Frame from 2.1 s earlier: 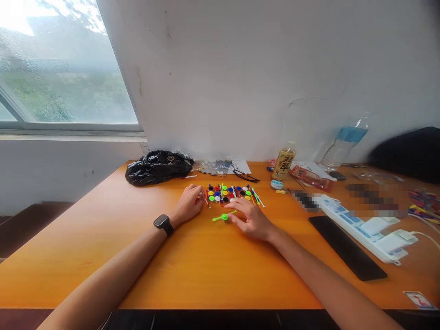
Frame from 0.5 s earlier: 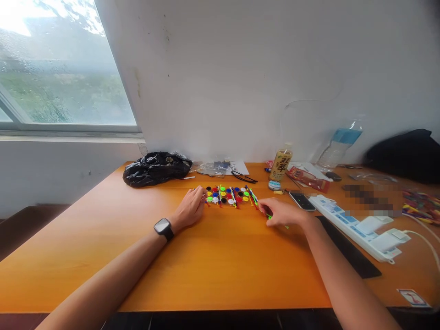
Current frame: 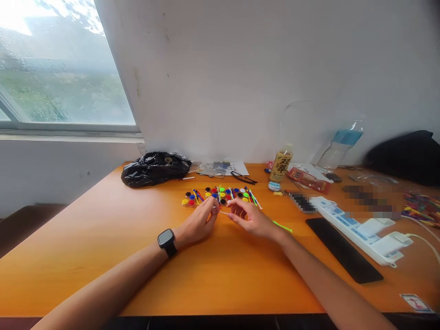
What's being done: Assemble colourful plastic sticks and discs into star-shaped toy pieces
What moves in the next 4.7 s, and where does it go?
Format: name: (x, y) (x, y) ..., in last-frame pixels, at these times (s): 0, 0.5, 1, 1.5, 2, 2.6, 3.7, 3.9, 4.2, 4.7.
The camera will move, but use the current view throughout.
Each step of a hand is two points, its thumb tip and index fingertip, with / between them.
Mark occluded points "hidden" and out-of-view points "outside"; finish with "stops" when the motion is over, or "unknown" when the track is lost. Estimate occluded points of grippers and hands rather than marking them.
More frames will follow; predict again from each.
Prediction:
white plastic stick: (224, 213) (233, 202) (223, 209) (219, 222) (224, 222) (227, 224) (221, 225) (221, 225) (218, 228) (243, 225)
white plastic disc: (215, 209) (219, 216) (224, 223) (225, 223) (224, 224) (225, 226) (223, 224) (223, 224) (224, 223) (249, 224)
left hand: (216, 210)/(217, 215) (219, 218)/(225, 218) (225, 230)/(226, 221) (226, 225)/(222, 226) (226, 227)/(224, 229) (226, 232)/(225, 227) (187, 187)/(190, 189) (191, 190)/(192, 191) (195, 199)/(197, 195) (195, 194)/(197, 194)
right hand: (229, 215)/(228, 211) (233, 202)/(234, 207) (230, 209)/(232, 212) (228, 221)/(230, 221) (228, 221)/(230, 222) (229, 214)/(232, 217) (225, 223)/(223, 213) (222, 238)/(215, 218) (225, 233)/(220, 228) (249, 228)/(249, 226)

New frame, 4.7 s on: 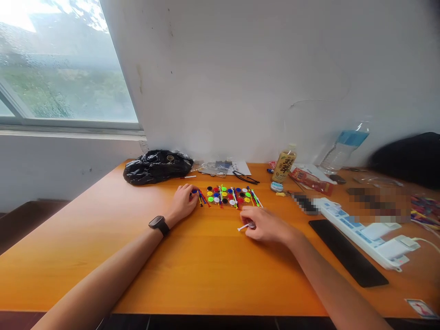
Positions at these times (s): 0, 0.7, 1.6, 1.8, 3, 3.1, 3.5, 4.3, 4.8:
white plastic stick: (246, 225) (263, 215) (276, 222) stops
white plastic disc: (252, 225) hidden (275, 222) stops
blue plastic stick: (202, 196) (203, 196) (223, 216) (225, 219) (232, 205) (231, 204) (224, 208) (220, 216) (222, 217)
blue plastic disc: (194, 192) hidden hidden hidden (222, 218) stops
left hand: (197, 193)/(199, 193) (198, 198)/(200, 198) (217, 208)/(220, 212) (219, 213)/(222, 216) (230, 224)/(229, 218) (229, 223)/(229, 215) (230, 225)/(229, 217) (229, 219)/(231, 214) (226, 219)/(228, 213)
right hand: (252, 228)/(252, 227) (264, 216)/(263, 217) (226, 215)/(222, 214) (225, 217)/(225, 223) (236, 205)/(242, 211) (235, 205)/(240, 211) (230, 209)/(230, 221) (231, 217)/(230, 223) (230, 218)/(231, 224)

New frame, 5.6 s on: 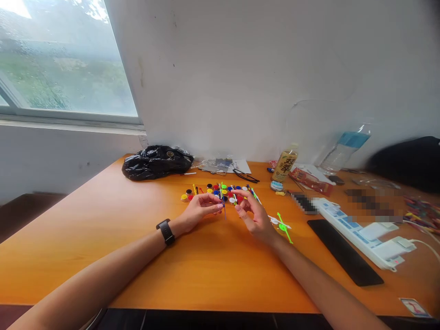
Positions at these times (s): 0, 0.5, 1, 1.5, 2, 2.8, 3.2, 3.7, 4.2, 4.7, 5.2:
blue plastic stick: (224, 207) (223, 207) (224, 207) (224, 212) (226, 212) (243, 218) (263, 209) (269, 214) (277, 220) stops
blue plastic disc: (223, 204) (223, 203) (223, 204) (224, 206) (226, 212) (248, 221) (256, 221) (266, 220) (276, 220) stops
yellow plastic stick: (195, 190) (195, 190) (195, 190) (195, 190) (195, 190) (195, 190) (195, 190) (195, 192) (195, 192) (196, 190) (226, 206)
left hand: (224, 208)/(220, 205) (224, 208)/(221, 206) (224, 206)/(221, 205) (224, 206)/(222, 205) (226, 210)/(225, 208) (216, 205)/(218, 206) (195, 187)/(192, 186) (195, 182)/(193, 183) (196, 189)/(193, 195) (196, 189)/(194, 194) (222, 212)/(222, 214)
right hand: (237, 206)/(232, 193) (240, 204)/(232, 201) (232, 210)/(228, 210) (232, 212)/(226, 210) (229, 216)/(225, 207) (247, 221)/(249, 223) (269, 214)/(270, 216) (257, 204)/(258, 205) (244, 214)/(246, 217) (239, 218)/(241, 223) (229, 211)/(225, 209)

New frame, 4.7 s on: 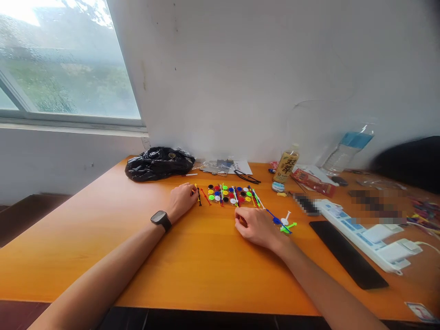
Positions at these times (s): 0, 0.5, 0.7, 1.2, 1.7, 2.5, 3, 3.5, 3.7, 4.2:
yellow plastic stick: (197, 191) (226, 207) (230, 218) (235, 206) (221, 215) (222, 216) (221, 218) (225, 222) stops
left hand: (197, 190)/(195, 195) (223, 213)/(223, 215) (226, 219)/(225, 222) (220, 226)/(226, 211) (226, 225)/(225, 217) (223, 219)/(220, 219) (225, 222)/(225, 223) (226, 228)/(221, 230) (226, 227)/(220, 229) (225, 225)/(228, 213)
right hand: (240, 219)/(242, 224) (230, 212)/(226, 210) (226, 215)/(227, 214) (235, 206)/(233, 203) (227, 218)/(225, 219) (227, 215)/(227, 215) (228, 217)/(227, 218) (227, 218)/(227, 222) (227, 218)/(227, 222) (233, 207)/(231, 207)

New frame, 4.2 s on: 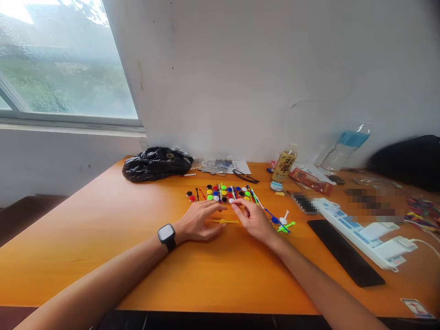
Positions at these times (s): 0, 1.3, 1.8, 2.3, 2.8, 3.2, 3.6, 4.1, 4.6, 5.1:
yellow plastic stick: (223, 221) (223, 221) (223, 221) (223, 221) (223, 221) (219, 227) (214, 234) (232, 230) (251, 226) (272, 221)
black plastic stick: (197, 195) (197, 195) (197, 195) (198, 199) (198, 191) (202, 190) (203, 191) (205, 197) (211, 206) (227, 204)
left hand: (224, 225)/(226, 212) (195, 195)/(196, 192) (193, 186)/(194, 186) (198, 192)/(197, 194) (197, 190)/(198, 193) (201, 192)/(202, 193) (202, 192)/(203, 194) (205, 196)/(206, 198) (213, 200)/(214, 204) (220, 210)/(225, 209)
right hand: (231, 206)/(230, 207) (234, 208)/(235, 216) (234, 210)/(236, 218) (233, 210)/(237, 219) (230, 215)/(227, 210) (217, 249)/(210, 223) (216, 243)/(215, 232) (254, 222)/(249, 225) (242, 210)/(242, 211) (228, 208)/(225, 209)

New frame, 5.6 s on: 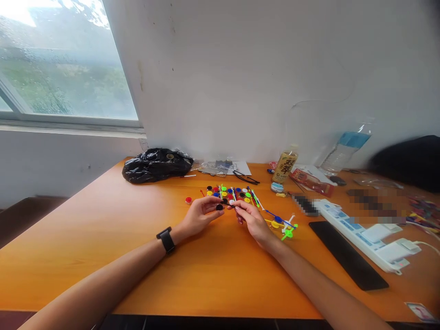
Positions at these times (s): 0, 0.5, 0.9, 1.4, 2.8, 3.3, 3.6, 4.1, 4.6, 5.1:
black plastic stick: (230, 206) (229, 210) (225, 216) (223, 213) (222, 205) (222, 205) (224, 207) (225, 207) (225, 208) (221, 212)
black plastic disc: (219, 207) (222, 212) (224, 218) (221, 213) (222, 211) stops
left hand: (225, 213)/(223, 203) (228, 221)/(229, 211) (225, 213)/(228, 217) (226, 216)/(227, 213) (222, 211)/(220, 207) (221, 208)/(220, 204) stops
right hand: (235, 206)/(230, 207) (231, 211)/(227, 210) (229, 216)/(223, 216) (229, 215)/(225, 213) (237, 210)/(232, 203) (235, 210)/(231, 209) (234, 211)/(230, 210) (234, 213)/(229, 212) (232, 215)/(227, 214) (231, 218)/(226, 213)

